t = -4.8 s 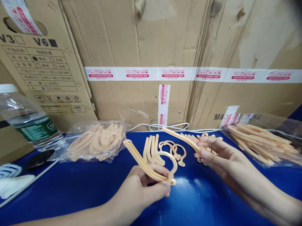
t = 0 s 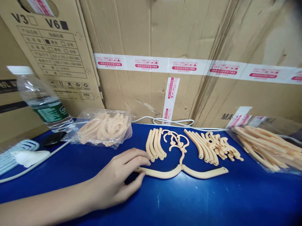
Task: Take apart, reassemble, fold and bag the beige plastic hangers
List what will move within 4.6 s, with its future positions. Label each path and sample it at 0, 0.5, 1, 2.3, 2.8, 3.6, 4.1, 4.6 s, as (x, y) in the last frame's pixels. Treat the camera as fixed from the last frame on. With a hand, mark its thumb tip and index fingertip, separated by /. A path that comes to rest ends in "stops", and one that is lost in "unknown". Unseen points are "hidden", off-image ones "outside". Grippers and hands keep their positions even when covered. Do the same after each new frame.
beige hanger arm: (149, 145) (149, 145) (149, 145) (152, 144) (168, 158) (148, 169) (150, 180) (151, 185)
beige hanger hook: (184, 138) (184, 138) (184, 138) (193, 130) (193, 163) (196, 160) (188, 156) (192, 160)
left hand: (142, 171)/(153, 167) (141, 168)/(151, 165) (144, 151)/(156, 155) (146, 148)/(155, 154) (168, 164)/(172, 166) (170, 178)/(159, 180) (172, 186)/(161, 195) (176, 195)/(162, 202)

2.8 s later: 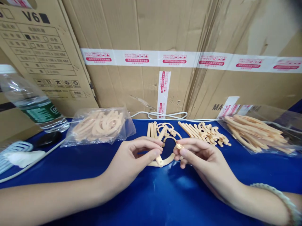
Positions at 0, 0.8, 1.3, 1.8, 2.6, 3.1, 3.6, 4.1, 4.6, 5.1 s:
beige hanger arm: (158, 146) (140, 157) (142, 166) (144, 170) (148, 152) (148, 152) (146, 151) (142, 152) (146, 155) (146, 152)
beige hanger hook: (179, 146) (183, 144) (176, 141) (179, 144) (168, 140) (163, 140) (163, 141) (154, 158) (158, 160) (161, 151)
beige hanger arm: (187, 131) (187, 131) (187, 131) (187, 131) (187, 131) (189, 130) (193, 128) (175, 136) (186, 146) (193, 150)
left hand: (159, 152)/(163, 153) (162, 163)/(152, 166) (163, 170)/(153, 179) (167, 178)/(154, 185) (169, 171)/(159, 163) (171, 170)/(159, 163) (169, 169)/(158, 162) (168, 168)/(160, 162) (171, 175)/(161, 167) (169, 173)/(160, 162)
right hand: (180, 152)/(177, 146) (173, 167)/(175, 166) (171, 167)/(172, 169) (171, 172)/(176, 171) (190, 132)/(187, 137) (194, 141)/(194, 149) (195, 125)/(191, 126) (181, 155)/(177, 146) (175, 169)/(173, 160) (176, 173)/(178, 167)

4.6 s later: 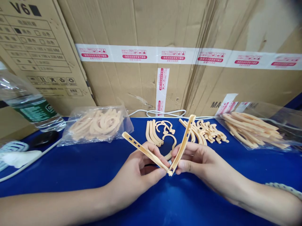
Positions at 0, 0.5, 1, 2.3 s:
beige hanger arm: (145, 152) (145, 150) (146, 153) (151, 175)
beige hanger hook: (157, 158) (160, 148) (164, 145) (172, 140)
beige hanger arm: (184, 143) (192, 147) (191, 151) (198, 172)
left hand: (170, 172)/(160, 164) (168, 170)/(159, 159) (169, 172)/(157, 162) (135, 170)/(134, 170)
right hand: (174, 166)/(172, 157) (175, 169)/(177, 164) (175, 175)/(172, 166) (213, 166)/(216, 170)

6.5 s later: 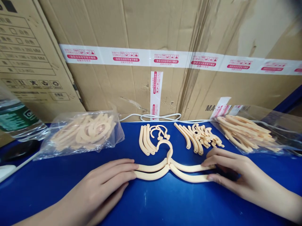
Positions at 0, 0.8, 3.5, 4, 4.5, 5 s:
beige hanger arm: (191, 178) (190, 170) (193, 171) stops
beige hanger arm: (142, 141) (142, 141) (142, 141) (142, 141) (138, 142) (145, 161)
beige hanger hook: (163, 128) (163, 128) (163, 128) (163, 130) (166, 118) (175, 148)
left hand: (122, 182)/(139, 175) (123, 181)/(140, 172) (121, 177)/(138, 170) (130, 153)/(148, 153) (128, 148)/(142, 152) (144, 165)/(154, 167)
right hand: (209, 174)/(205, 173) (206, 164)/(199, 163) unknown

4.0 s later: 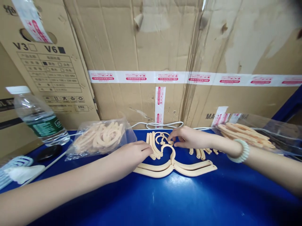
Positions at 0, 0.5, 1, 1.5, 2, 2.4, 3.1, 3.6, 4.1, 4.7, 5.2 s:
beige hanger arm: (148, 142) (147, 145) (156, 152) (149, 158) (143, 177) (143, 192) (149, 173) (143, 162) (140, 162) (136, 161) (131, 164)
beige hanger hook: (167, 136) (170, 125) (177, 148) (185, 146) (176, 156) (178, 160) (174, 162) (157, 152) (168, 149) (161, 150) (155, 153)
beige hanger arm: (186, 141) (186, 141) (186, 141) (186, 141) (186, 141) (186, 141) (186, 141) (186, 141) (190, 142) (188, 142) (173, 134)
left hand: (139, 156)/(154, 156) (137, 152)/(149, 155) (153, 163)/(160, 165) (161, 173)/(156, 162) (163, 186)/(154, 191) (164, 196)/(159, 205) (168, 193)/(163, 176) (165, 182)/(158, 175) (163, 177)/(162, 174) (163, 176)/(159, 172) (158, 177)/(156, 175)
right hand: (174, 144)/(167, 143) (172, 129)/(173, 129) (182, 152)/(176, 149) (176, 169)/(177, 160) (172, 180)/(172, 184) (172, 187)/(175, 191) (169, 191)/(170, 193) (192, 152)/(189, 152) (187, 139)/(187, 141) (182, 143)/(182, 149) (157, 157)/(159, 161)

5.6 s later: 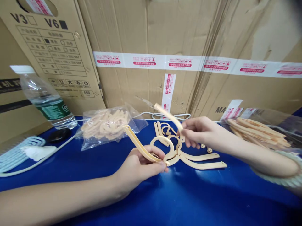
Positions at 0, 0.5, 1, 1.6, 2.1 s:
beige hanger arm: (143, 151) (147, 155) (148, 162) (152, 158) (149, 173)
beige hanger hook: (165, 139) (163, 156) (162, 167) (165, 151) (181, 147)
beige hanger arm: (171, 117) (195, 150) (197, 161) (198, 163) (210, 191)
left hand: (169, 168)/(164, 162) (174, 182)/(171, 175) (176, 188)/(174, 182) (178, 187)/(174, 178) (156, 175)/(150, 166)
right hand: (178, 140)/(180, 142) (179, 175)/(175, 173) (179, 192)/(176, 183) (175, 193)/(171, 177) (222, 187)/(217, 177)

